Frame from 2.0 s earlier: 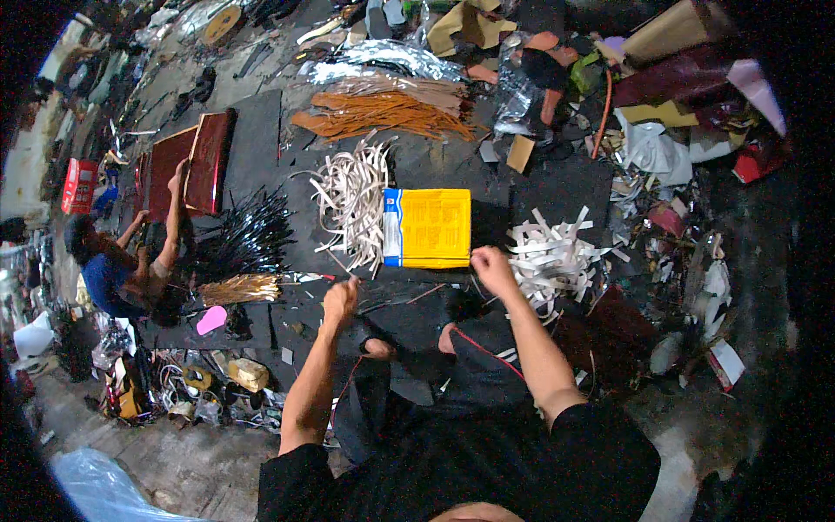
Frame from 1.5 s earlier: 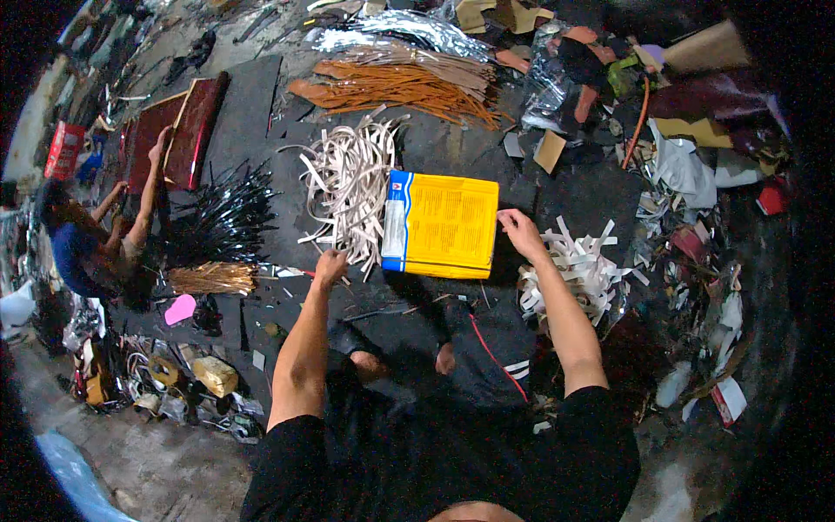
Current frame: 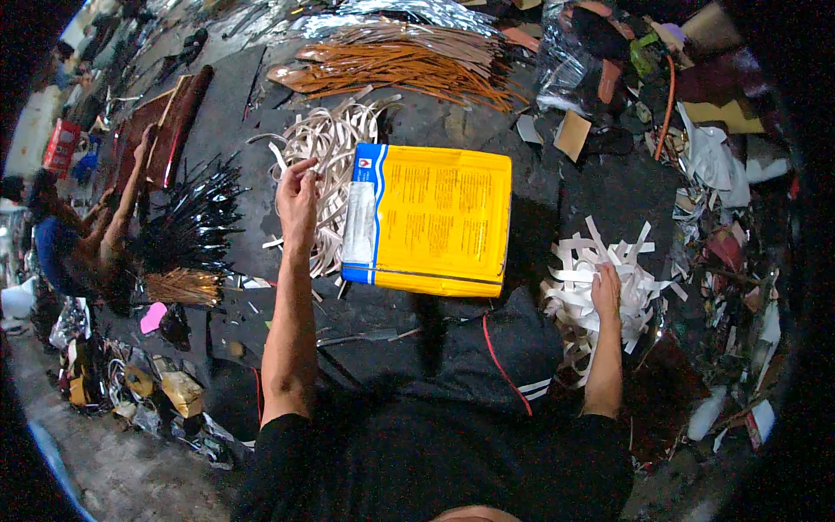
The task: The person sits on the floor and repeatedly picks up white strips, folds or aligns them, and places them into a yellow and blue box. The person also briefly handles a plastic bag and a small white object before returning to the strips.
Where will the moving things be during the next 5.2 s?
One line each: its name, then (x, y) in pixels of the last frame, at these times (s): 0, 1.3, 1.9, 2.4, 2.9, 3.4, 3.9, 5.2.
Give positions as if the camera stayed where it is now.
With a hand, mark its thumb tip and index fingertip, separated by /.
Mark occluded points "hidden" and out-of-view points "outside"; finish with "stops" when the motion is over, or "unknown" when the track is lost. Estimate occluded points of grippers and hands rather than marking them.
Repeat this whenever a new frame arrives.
white strip: hidden (432, 227) (446, 226) (448, 226) (441, 226) (446, 220) (445, 219) (413, 214)
left hand: (310, 172)/(315, 162) (357, 208)/(353, 203) (350, 206)/(348, 207) (350, 202)/(349, 208) (345, 207)/(351, 209) (347, 201)/(356, 209) (348, 202)/(354, 209) (309, 200)/(336, 201)
right hand: (593, 274)/(597, 267) (481, 212)/(488, 195) (371, 207)/(368, 197) (375, 213)/(363, 204) (363, 215)/(362, 206) (364, 214)/(362, 203) (366, 215)/(369, 208) (371, 214)/(364, 205)

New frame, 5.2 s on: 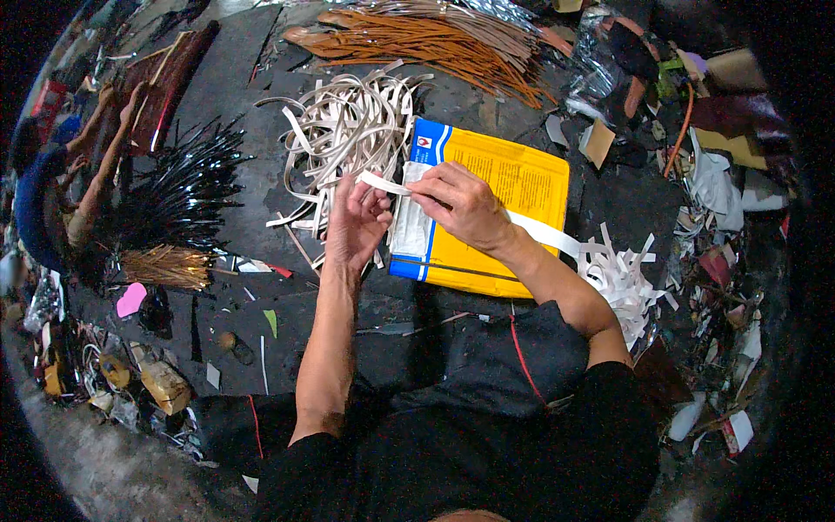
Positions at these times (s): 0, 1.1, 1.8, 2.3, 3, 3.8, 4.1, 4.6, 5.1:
white strip: (470, 206) (458, 233) (450, 222) (443, 239) (459, 208) (453, 215) (463, 215) (460, 213) (449, 209)
left hand: (345, 176)/(375, 181) (422, 199)/(413, 194) (432, 201)/(422, 201) (423, 202)/(416, 209) (394, 188)/(393, 190) (393, 190)/(393, 199) (373, 186)/(381, 196) (383, 190)/(385, 201) (391, 186)/(394, 199)
right hand: (423, 200)/(419, 190) (431, 194)/(429, 189) (439, 187)/(441, 186) (433, 195)/(437, 196) (552, 217)/(565, 199) (428, 213)/(431, 201) (414, 207)/(418, 197) stops

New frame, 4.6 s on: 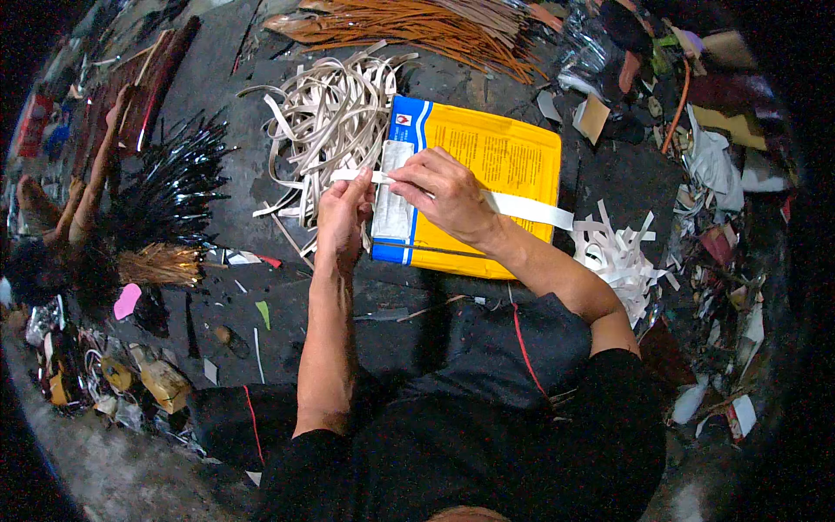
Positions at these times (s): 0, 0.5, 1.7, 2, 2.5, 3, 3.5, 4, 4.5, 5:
white strip: (446, 192) (434, 189) (387, 177) (387, 179) (377, 174) (379, 176) (376, 176) (368, 175) (368, 175) (347, 178)
left hand: (365, 172)/(369, 184) (373, 168)/(377, 181) (364, 168)/(372, 179) (354, 169)/(358, 183) (322, 161)/(340, 163) (373, 165)/(378, 183) (369, 167)/(372, 181) (358, 166)/(361, 179) (357, 164)/(366, 172) (353, 172)/(361, 179)
right hand: (399, 189)/(398, 178) (399, 188)/(397, 175) (398, 189)/(397, 177) (400, 189)/(399, 178) (400, 184)/(398, 172) (403, 186)/(400, 177) (407, 186)/(404, 177) (412, 183)/(411, 178) (411, 190)/(418, 179) (399, 190)/(403, 182)

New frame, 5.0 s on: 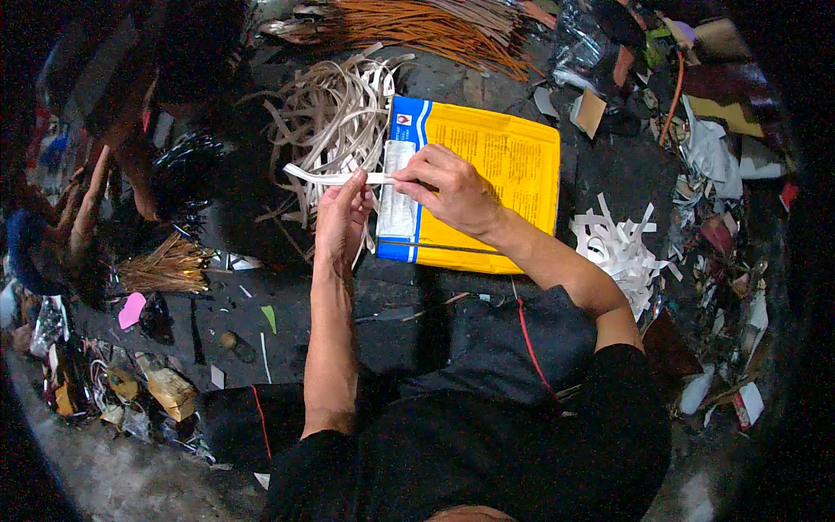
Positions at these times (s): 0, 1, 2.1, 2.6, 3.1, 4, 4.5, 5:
white strip: (350, 179) (350, 167) (330, 75) hidden hidden hidden hidden hidden
white strip: hidden hidden hidden hidden (621, 276) (510, 204) (477, 193) (483, 197)
left hand: (356, 173)/(364, 180) (389, 175)/(375, 176) outside (322, 161)/(325, 151) (336, 149)/(337, 137) (397, 194)/(378, 198) (379, 174)/(369, 176) (380, 177)/(377, 180)
right hand: (402, 189)/(405, 181) (423, 197)/(410, 182) (463, 136)/(460, 110) (576, 244)/(578, 247) (627, 261)/(629, 267) (608, 224)/(609, 227) (420, 183)/(416, 166) (409, 182)/(400, 171)

